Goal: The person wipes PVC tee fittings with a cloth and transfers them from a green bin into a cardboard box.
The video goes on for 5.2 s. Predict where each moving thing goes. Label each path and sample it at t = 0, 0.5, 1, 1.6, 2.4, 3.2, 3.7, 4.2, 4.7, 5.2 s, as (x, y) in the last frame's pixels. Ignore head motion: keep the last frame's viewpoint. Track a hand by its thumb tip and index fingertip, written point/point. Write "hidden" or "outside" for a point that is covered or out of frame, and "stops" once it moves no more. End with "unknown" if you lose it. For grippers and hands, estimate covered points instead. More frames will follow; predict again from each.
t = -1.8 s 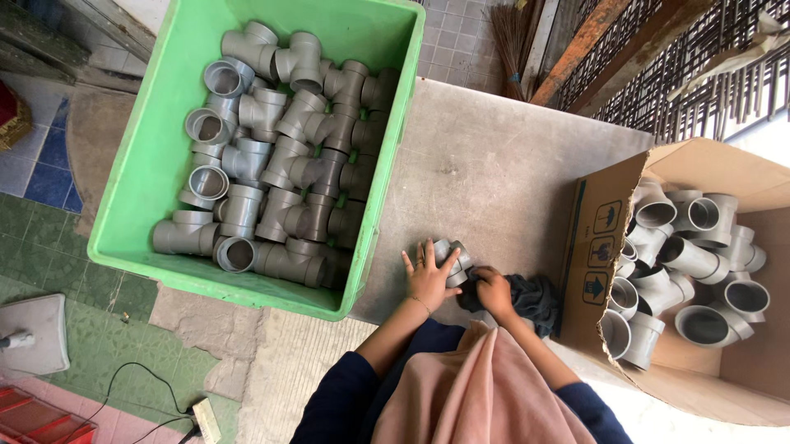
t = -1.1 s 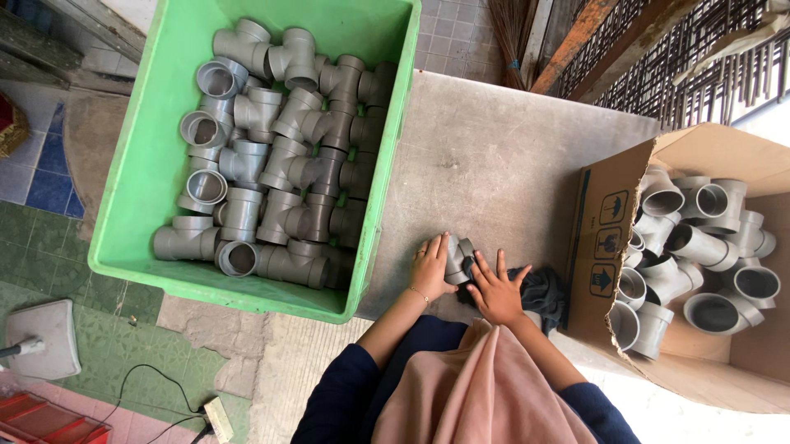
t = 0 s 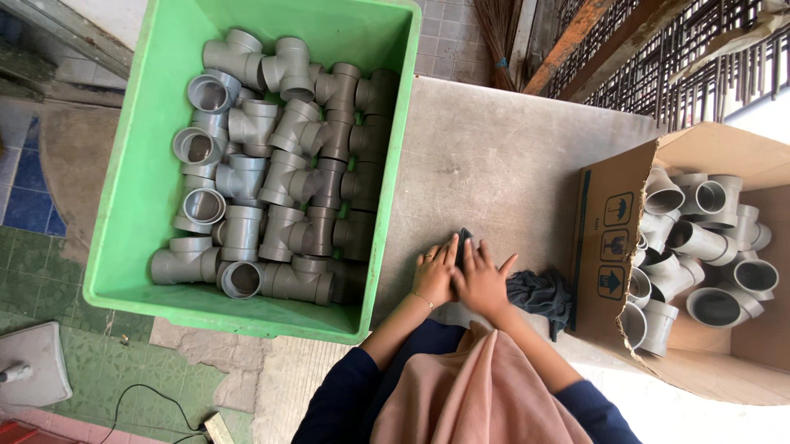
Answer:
gray PVC tee fitting: (458, 265) (461, 274) (464, 263) (458, 266) (459, 269) (458, 280) (453, 262) (473, 281) (479, 283) (473, 286)
left hand: (455, 290)/(455, 235) (456, 302)/(452, 242) (449, 288)/(453, 236) (453, 302)/(452, 237) (441, 292)/(444, 242) (455, 312)/(445, 249) (454, 294)/(435, 245) (469, 309)/(464, 251) (483, 315)/(473, 252) (478, 316)/(454, 255)
right hand: (451, 269)/(465, 241) (455, 238)/(469, 248) (450, 280)/(467, 258) (457, 263)/(461, 243) (436, 291)/(440, 265) (499, 305)/(487, 284) (453, 272)/(454, 249) (504, 307)/(490, 285) (482, 305)/(475, 278) (499, 286)/(494, 270)

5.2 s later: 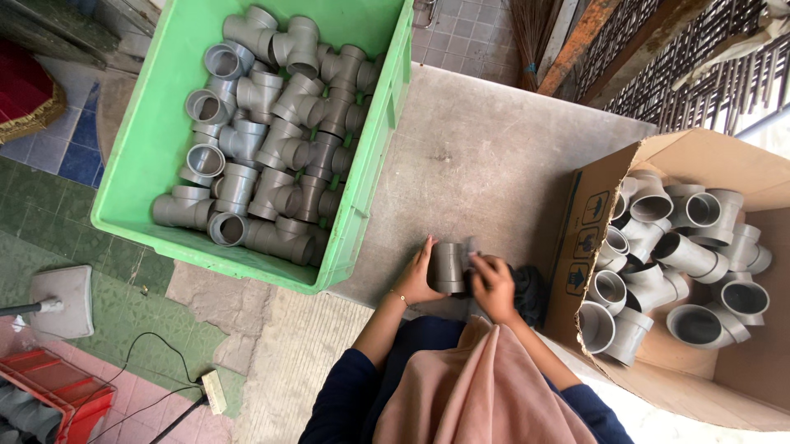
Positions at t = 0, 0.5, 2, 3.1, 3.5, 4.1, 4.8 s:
gray PVC tee fitting: (447, 268) (451, 267) (448, 263) (328, 186) (313, 204) (338, 252) (324, 254)
dark gray cloth: (526, 291) (521, 291) (518, 291) (499, 279) stops
left hand: (447, 297)/(432, 235) (445, 298)/(440, 238) (454, 296)/(427, 240) (302, 232)/(295, 215) (290, 228)/(293, 185) (303, 258)/(308, 234) (316, 262)/(326, 220)
right hand: (474, 272)/(469, 255) (466, 257)/(467, 243) (463, 303)/(464, 274) (344, 180)/(345, 147) (305, 195)/(305, 174) (305, 229)/(323, 224) (323, 237)/(330, 229)

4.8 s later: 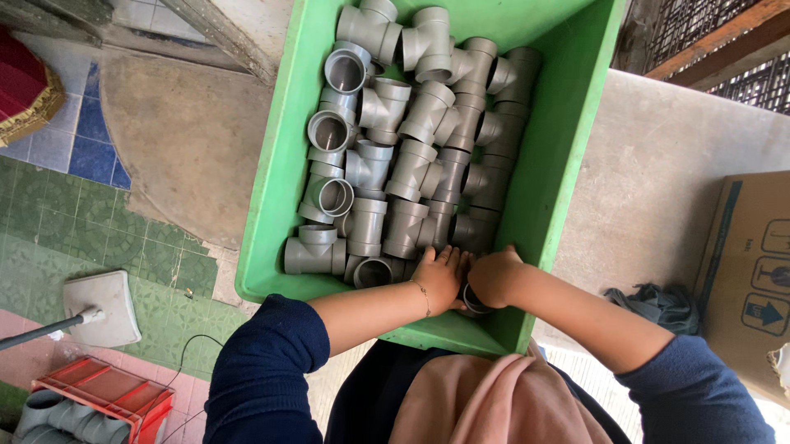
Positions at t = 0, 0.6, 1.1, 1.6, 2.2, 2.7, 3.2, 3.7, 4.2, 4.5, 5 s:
gray PVC elbow fitting: outside outside outside outside outside outside outside outside (780, 335) (623, 304) (595, 282)
dark gray cloth: (657, 307) (657, 307) (657, 307) (657, 307) (657, 307) (657, 307) (657, 307) (657, 307) (657, 307) (657, 307) (679, 315)
left hand: (465, 306)/(465, 254) (461, 313)/(468, 257) (464, 292)/(465, 239) (620, 313)/(660, 249) outside outside outside outside (779, 381)/outside (632, 341)/(630, 254) (583, 326)/(585, 252)
right hand: (484, 285)/(478, 269) (481, 306)/(475, 262) (495, 282)/(474, 236) (653, 309)/(685, 261) outside outside outside outside (756, 308)/(777, 295) (614, 285)/(620, 275) (612, 323)/(603, 302)

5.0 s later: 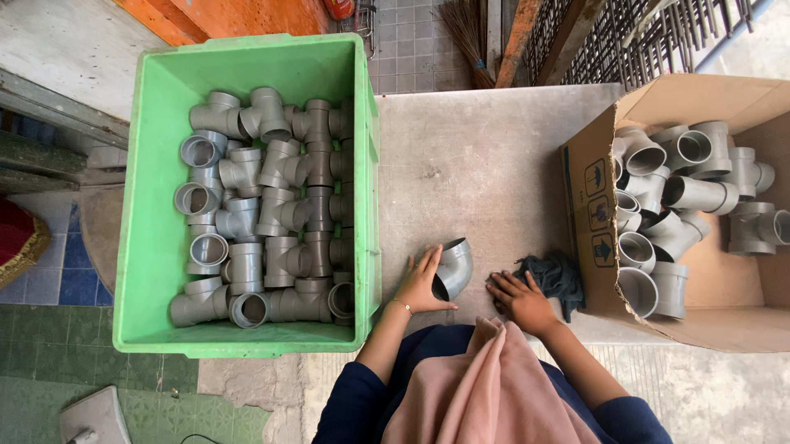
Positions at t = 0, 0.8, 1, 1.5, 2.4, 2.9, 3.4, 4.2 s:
dark gray cloth: (549, 280) (531, 286) (519, 286) (517, 285) (523, 283) (532, 282) stops
right hand: (500, 304)/(487, 287) (462, 280)/(467, 250) (438, 321)/(439, 279) (436, 317)/(440, 267) (447, 280)/(450, 244) (461, 247)/(459, 224) (472, 232)/(459, 225) (490, 321)/(472, 280)

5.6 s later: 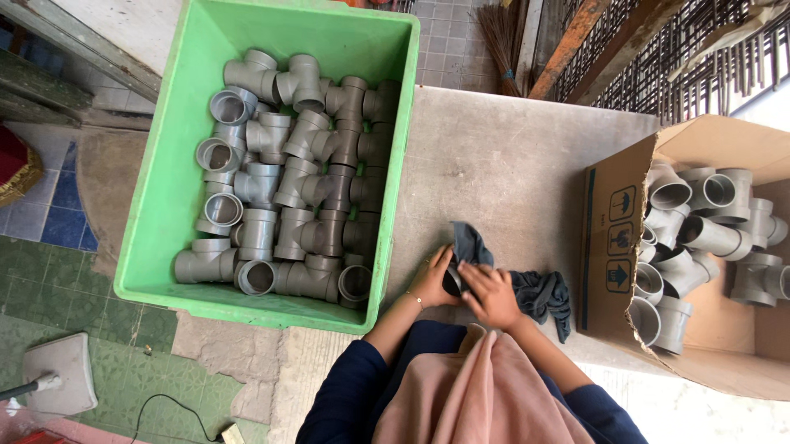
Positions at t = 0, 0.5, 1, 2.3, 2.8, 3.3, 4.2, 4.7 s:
gray PVC elbow fitting: (457, 271) (464, 265) (471, 255) (474, 256) (462, 260) (472, 266) stops
left hand: (464, 304)/(456, 245) (466, 304)/(452, 240) (464, 292)/(449, 240) (469, 295)/(457, 234) (467, 282)/(433, 235) (459, 278)/(475, 251) (466, 289)/(470, 249) (466, 288)/(479, 254)
right hand: (460, 295)/(456, 266) (483, 300)/(485, 266) (445, 285)/(444, 261) (475, 303)/(472, 272) (471, 294)/(468, 262) (472, 269)/(474, 240) (462, 287)/(472, 252) (488, 259)/(492, 253)

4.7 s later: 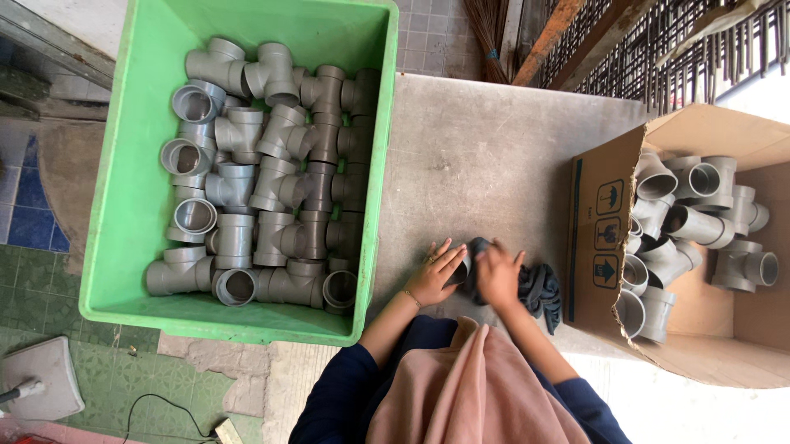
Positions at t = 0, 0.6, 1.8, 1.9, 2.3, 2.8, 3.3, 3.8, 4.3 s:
gray PVC elbow fitting: (463, 264) (460, 263) (461, 256) (460, 254) (460, 258) (458, 257) (460, 264) (460, 260) (436, 259)
left hand: (456, 285)/(469, 252) (456, 283)/(453, 253) (451, 266)/(463, 241) (454, 269)/(468, 245) (470, 286)/(460, 243) (463, 289)/(454, 243) (459, 290)/(461, 242) (464, 295)/(457, 241) (432, 304)/(420, 261)
right hand: (478, 254)/(482, 248) (492, 259)/(493, 253) (480, 275)/(465, 251) (478, 284)/(459, 261) (476, 278)/(462, 252) (464, 287)/(453, 266) (453, 287)/(450, 255) (453, 301)/(451, 270) (435, 299)/(428, 268)

